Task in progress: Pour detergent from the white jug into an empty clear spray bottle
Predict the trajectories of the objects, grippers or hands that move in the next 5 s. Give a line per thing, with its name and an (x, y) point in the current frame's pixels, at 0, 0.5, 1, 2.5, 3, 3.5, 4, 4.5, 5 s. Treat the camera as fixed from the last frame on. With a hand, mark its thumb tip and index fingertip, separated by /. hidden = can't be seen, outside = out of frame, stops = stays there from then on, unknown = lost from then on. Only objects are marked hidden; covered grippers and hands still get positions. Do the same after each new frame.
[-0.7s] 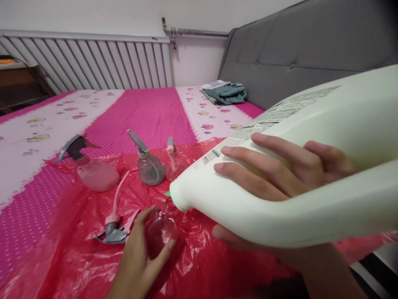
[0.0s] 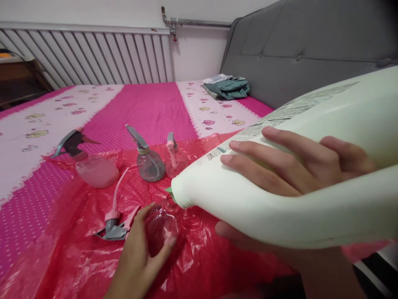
white detergent jug: (295, 166) (294, 173) (277, 180) (278, 180) (281, 180) (285, 179) (281, 180) stops
right hand: (225, 202)/(225, 157) (240, 193)/(230, 158) (271, 203)/(228, 165) (248, 189)/(227, 164) (246, 210)/(232, 162) (286, 187)/(243, 153) (273, 188)/(231, 162) (265, 189)/(229, 165) (245, 191)/(229, 166)

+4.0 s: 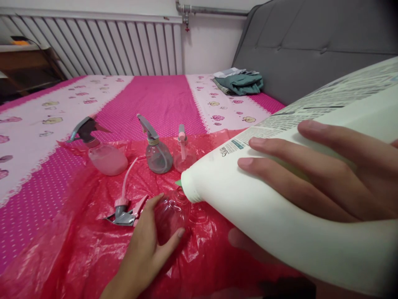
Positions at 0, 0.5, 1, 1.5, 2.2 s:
right hand: (292, 186)/(256, 153) (285, 187)/(256, 156) (261, 188)/(255, 157) (273, 182)/(254, 154) (271, 188)/(259, 154)

